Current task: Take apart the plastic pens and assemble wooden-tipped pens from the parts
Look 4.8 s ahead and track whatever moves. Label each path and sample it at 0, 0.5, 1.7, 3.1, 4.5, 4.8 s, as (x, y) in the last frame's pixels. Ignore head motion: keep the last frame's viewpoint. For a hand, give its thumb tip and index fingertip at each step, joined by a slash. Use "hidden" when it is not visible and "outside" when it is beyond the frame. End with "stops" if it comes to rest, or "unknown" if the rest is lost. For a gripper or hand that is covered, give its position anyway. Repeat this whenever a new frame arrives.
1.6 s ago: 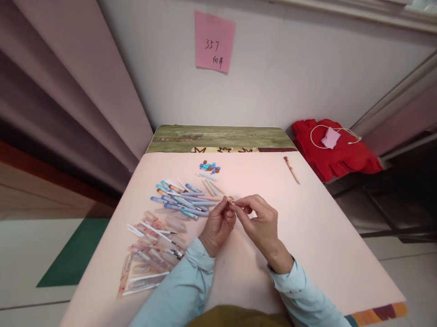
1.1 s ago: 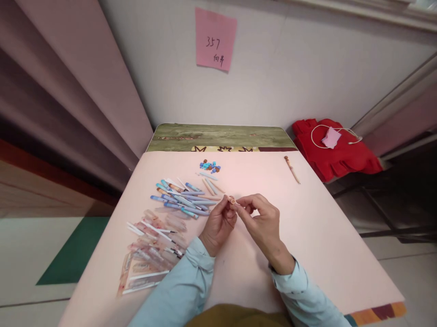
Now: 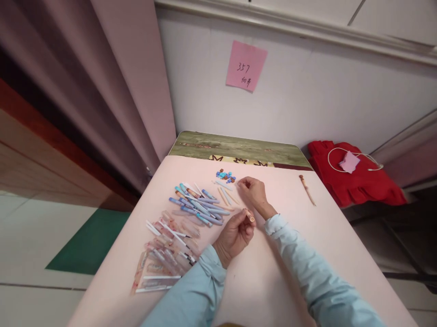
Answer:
beige pen tube: (232, 197) (231, 194) (256, 210) (261, 210) hidden hidden
right hand: (241, 184)/(239, 185) (239, 198)/(240, 201) (257, 211)/(255, 208) (266, 214)/(267, 215) (200, 188)/(201, 180) (198, 181)/(200, 178)

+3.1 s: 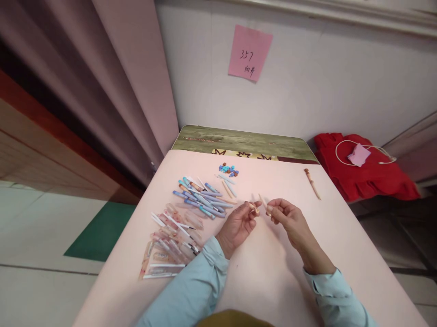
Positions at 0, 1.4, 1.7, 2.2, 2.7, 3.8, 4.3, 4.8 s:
peach pen barrel with brown end: (254, 209) hidden hidden (256, 209) (255, 209) (257, 211) (258, 217) (252, 209)
beige pen tube: (264, 203) hidden hidden (260, 212) (260, 211) (262, 212) (259, 206) (275, 225)
white ink refill: (201, 183) hidden hidden (248, 173) (256, 183) (257, 196) (253, 199) (255, 206)
right hand: (268, 207)/(269, 207) (202, 181)/(203, 173) (201, 174)/(202, 172) (248, 166)/(246, 158) (257, 179)/(256, 172) (257, 188)/(255, 193) (259, 221)/(262, 221) (290, 242)/(287, 239)

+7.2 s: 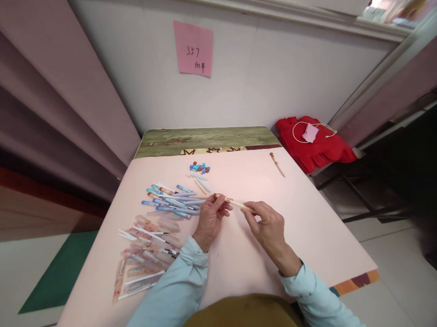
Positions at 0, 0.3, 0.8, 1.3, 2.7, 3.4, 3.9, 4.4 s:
peach pen barrel with brown end: (222, 198) (222, 197) (221, 196) (220, 197) (215, 196) (217, 199) (213, 201) (212, 207)
left hand: (225, 197)/(222, 199) (225, 197)/(222, 198) (223, 196)/(222, 197) (221, 194)/(219, 195) (218, 193)/(217, 196) (226, 197)/(217, 192) (217, 202)/(207, 190) (215, 211)/(211, 199)
right hand: (246, 209)/(245, 207) (245, 209)/(243, 208) (241, 205)/(240, 221) (237, 214)/(239, 213) (240, 216)/(244, 223) (238, 207)/(237, 200) (226, 204)/(218, 209) (219, 211)/(216, 214)

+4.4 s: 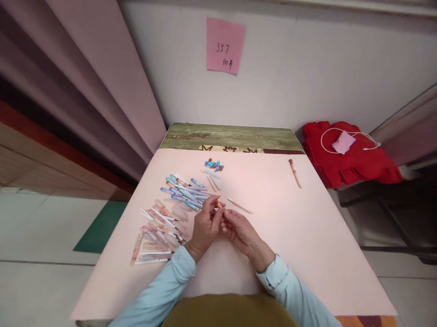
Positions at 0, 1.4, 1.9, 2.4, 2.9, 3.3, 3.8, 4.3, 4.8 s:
peach pen barrel with brown end: (219, 205) (218, 210) (222, 215) (232, 221) (232, 222) (224, 214) (224, 214) (227, 216) (226, 217)
left hand: (221, 210)/(220, 198) (219, 205)/(219, 205) (221, 209)/(222, 210) (234, 216)/(230, 214) (232, 215)/(231, 213) (222, 209)/(225, 205) (223, 209)/(223, 211) (224, 208)/(224, 211) (225, 210)/(223, 214)
right hand: (225, 211)/(222, 212) (236, 211)/(234, 215) (240, 210)/(237, 215) (235, 215)/(234, 213) (237, 214)/(233, 210) (238, 217)/(238, 215) (240, 220)/(240, 217) (238, 223)/(235, 224) (235, 224)/(228, 222)

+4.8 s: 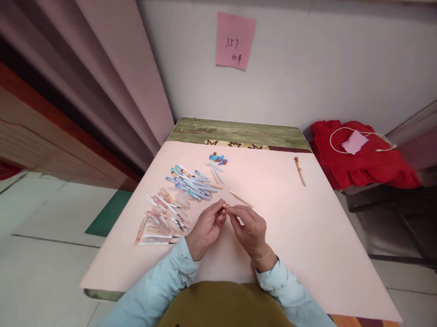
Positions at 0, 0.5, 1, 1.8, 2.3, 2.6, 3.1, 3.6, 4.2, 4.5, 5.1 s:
peach pen barrel with brown end: (225, 207) (220, 205) (210, 201) (208, 210) (210, 211) (216, 214) (221, 217) (219, 216) (220, 216) stops
beige pen tube: (242, 200) (242, 200) (236, 202) (209, 233) (222, 234) (228, 238) (229, 243) (232, 247) stops
left hand: (225, 200)/(222, 204) (218, 199)/(218, 200) (206, 198)/(205, 200) (208, 202)/(207, 207) (214, 207)/(210, 208) (219, 210)/(217, 212) (222, 212)/(219, 213) (219, 209)/(217, 210) (222, 211)/(220, 210) (225, 214)/(221, 209) (225, 213)/(222, 207)
right hand: (233, 213)/(226, 210) (239, 205)/(238, 201) (246, 203)/(246, 203) (237, 226)/(233, 224) (234, 227)/(234, 224) (233, 229)/(236, 229) (235, 228)/(231, 238) (232, 237)/(236, 233) (236, 230)/(231, 242) (239, 228)/(236, 236) (237, 230)/(231, 238)

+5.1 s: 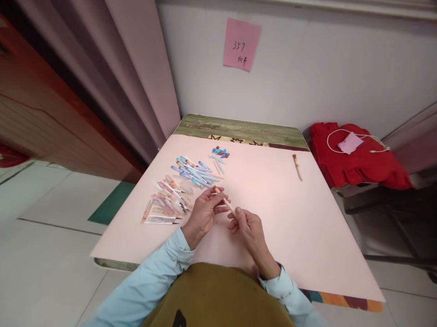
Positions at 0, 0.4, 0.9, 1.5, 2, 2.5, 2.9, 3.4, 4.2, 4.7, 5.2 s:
left hand: (226, 193)/(223, 190) (228, 195)/(225, 190) (227, 193)/(228, 194) (233, 200)/(234, 205) (233, 197)/(231, 201) (228, 191)/(229, 194) (223, 186)/(229, 190) (233, 202)/(234, 206) (233, 198)/(236, 200) (237, 204)/(237, 208) (230, 197)/(228, 199)
right hand: (236, 209)/(230, 218) (234, 211)/(231, 221) (232, 211)/(233, 215) (233, 212)/(228, 221) (230, 214)/(232, 218) (229, 218)/(229, 224) (230, 212)/(229, 217) (230, 215)/(231, 217) (233, 214)/(236, 216) (232, 216)/(233, 220) (231, 216)/(231, 215)

